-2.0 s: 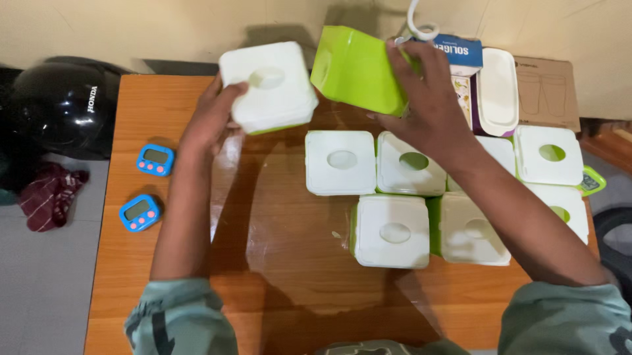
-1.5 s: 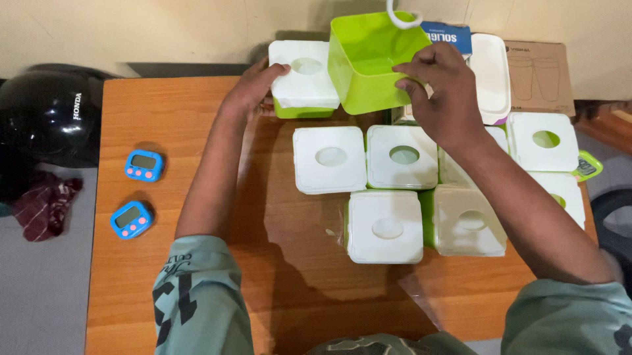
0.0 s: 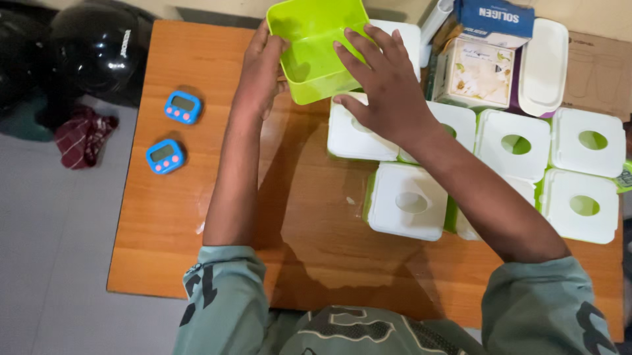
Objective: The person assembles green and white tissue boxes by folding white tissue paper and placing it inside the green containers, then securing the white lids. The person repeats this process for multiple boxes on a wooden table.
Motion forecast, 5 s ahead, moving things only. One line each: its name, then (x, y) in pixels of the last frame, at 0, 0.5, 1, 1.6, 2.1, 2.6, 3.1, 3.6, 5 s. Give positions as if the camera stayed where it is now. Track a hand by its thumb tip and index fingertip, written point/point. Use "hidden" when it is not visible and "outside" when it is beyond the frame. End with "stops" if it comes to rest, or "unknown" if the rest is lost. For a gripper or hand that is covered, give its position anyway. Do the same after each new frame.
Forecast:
empty green plastic container: (318, 47) (242, 127) (269, 149) (276, 159) stops
white lid with oval hole: (444, 131) (444, 131) (444, 131) (444, 131) (443, 113) (349, 116) (248, 159) (256, 155) (203, 196)
left hand: (281, 43)/(277, 16) (211, 136)/(210, 122) (259, 169)/(222, 154) (425, 128)/(418, 121) (435, 133)/(422, 120) (349, 157)/(323, 126) (271, 176)/(239, 167) (279, 173)/(252, 161) (229, 194)/(196, 195)
right hand: (338, 102)/(337, 46) (272, 188)/(269, 131) (292, 197)/(280, 156) (437, 152)/(464, 110) (438, 158)/(473, 111) (374, 178)/(406, 121) (277, 215)/(296, 164) (275, 221)/(296, 167) (296, 222)/(311, 164)

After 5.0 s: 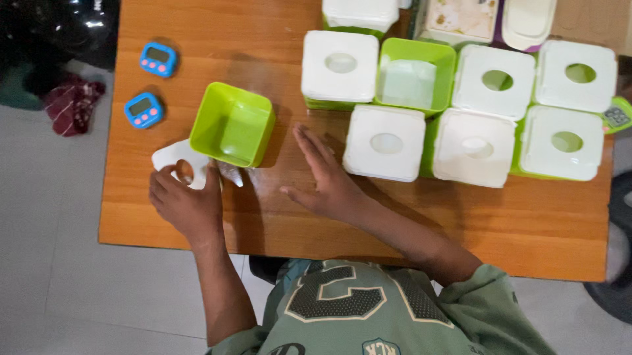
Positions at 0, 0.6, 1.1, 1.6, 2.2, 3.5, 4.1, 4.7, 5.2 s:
white lid with oval hole: (494, 82) (494, 82) (478, 86) (493, 55) (432, 36) (425, 43) (429, 36) (459, 24) (486, 54)
white tissue sheet: hidden hidden hidden (481, 99) (481, 99) (482, 88) (512, 68) (578, 37) outside
left hand: (214, 164)/(178, 166) (460, 97)/(475, 65) (475, 111)/(476, 91) (498, 83)/(478, 69) (440, 61)/(423, 48) (432, 66)/(415, 55) (434, 60)/(416, 50) (460, 64)/(438, 45) (459, 107)/(467, 61)
right hand: (285, 190)/(296, 127) (497, 118)/(529, 78) (488, 131)/(525, 87) (560, 98)/(567, 74) (476, 83)/(472, 76) (473, 70)/(474, 63) (515, 43)/(517, 41) outside outside

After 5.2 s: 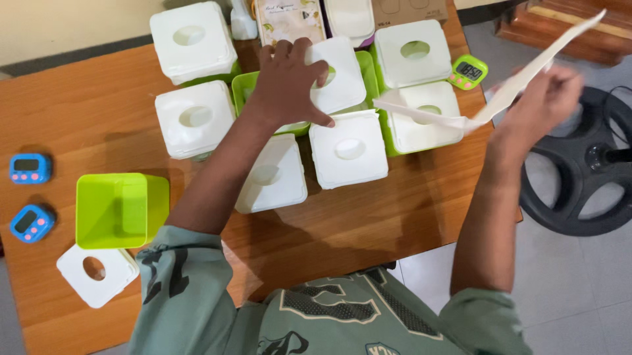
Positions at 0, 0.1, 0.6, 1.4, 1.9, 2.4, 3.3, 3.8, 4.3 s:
white lid with oval hole: (330, 75) (336, 70) (344, 70) (344, 83) (346, 87) (350, 87) (353, 85) (355, 93) (355, 93)
white tissue sheet: (499, 101) (486, 124) (456, 158) (451, 164) (447, 170) (444, 172) (442, 169) (432, 162) (344, 142)
left hand: (325, 126)/(313, 87) (333, 119)/(328, 74) (341, 116)/(357, 50) (341, 118)/(354, 76) (346, 117)/(359, 72) (359, 115)/(363, 52) (341, 121)/(367, 69) (351, 96)/(360, 52) (347, 208)/(340, 163)
right hand: (543, 70)/(545, 75) (531, 100)/(528, 103) (515, 117)/(513, 121) (510, 121)/(508, 121) (496, 117)/(498, 116) (489, 117)/(500, 109) (485, 113)/(496, 105) (477, 92)/(489, 83) (379, 86)/(390, 69)

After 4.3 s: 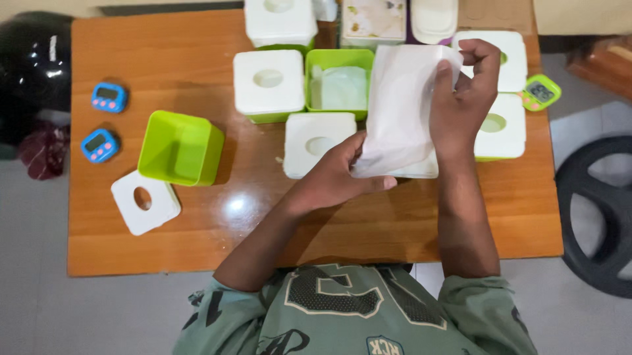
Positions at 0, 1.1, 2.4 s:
white tissue sheet: (403, 110) (162, 227) (185, 238)
left hand: (389, 182)/(388, 138) (122, 254)/(67, 242) (180, 259)/(174, 255)
right hand: (441, 68)/(458, 50) (234, 200)/(220, 183) (167, 210)/(151, 189)

